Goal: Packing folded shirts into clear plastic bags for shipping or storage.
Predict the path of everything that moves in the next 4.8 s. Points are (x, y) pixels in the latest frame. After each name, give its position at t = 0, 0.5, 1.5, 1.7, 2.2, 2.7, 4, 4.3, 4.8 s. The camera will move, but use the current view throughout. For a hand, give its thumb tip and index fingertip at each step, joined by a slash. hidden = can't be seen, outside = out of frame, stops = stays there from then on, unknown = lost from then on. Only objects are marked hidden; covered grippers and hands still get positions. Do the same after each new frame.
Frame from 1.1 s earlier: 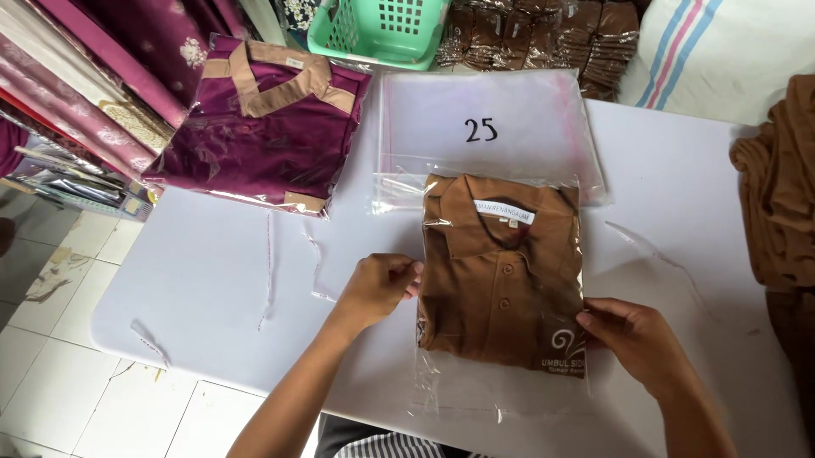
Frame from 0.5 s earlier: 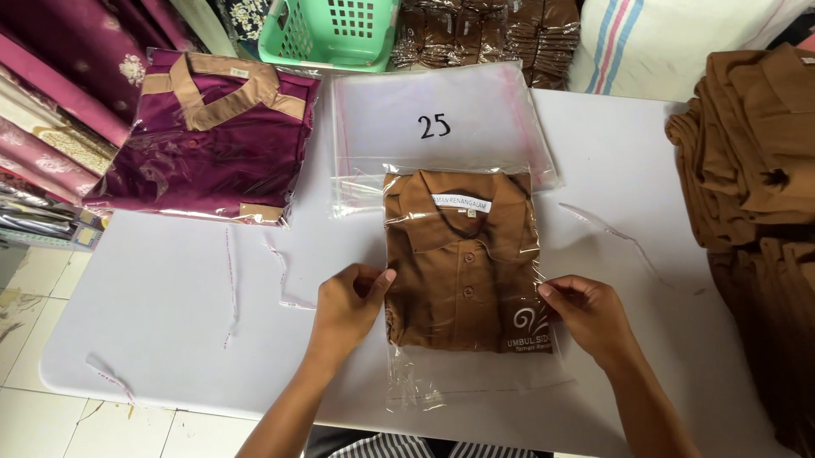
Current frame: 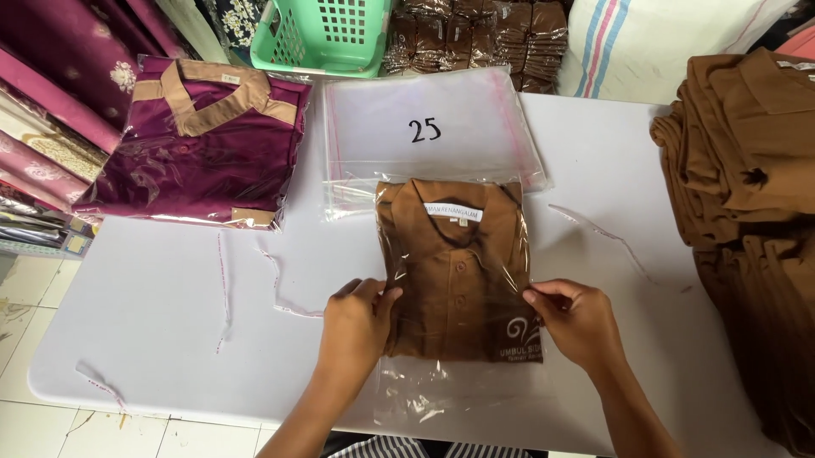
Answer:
folded brown polo shirt in clear plastic bag: (457, 280) (470, 315) (471, 327) (471, 320) (471, 310) (473, 306) (461, 303) (469, 311) (521, 283)
left hand: (395, 294)/(385, 294) (403, 322)/(394, 318) (407, 272)/(400, 258) (406, 256)/(410, 251) (392, 214)/(411, 220) (403, 215)/(408, 209) (372, 186)/(417, 209) (387, 159)/(489, 178) (409, 186)/(395, 188)
right hand: (532, 298)/(530, 292) (550, 333)/(546, 311) (531, 275)/(517, 274) (544, 251)/(529, 269) (525, 239)/(507, 243) (557, 220)/(510, 225) (489, 258)/(508, 217) (433, 259)/(483, 184) (562, 218)/(579, 149)

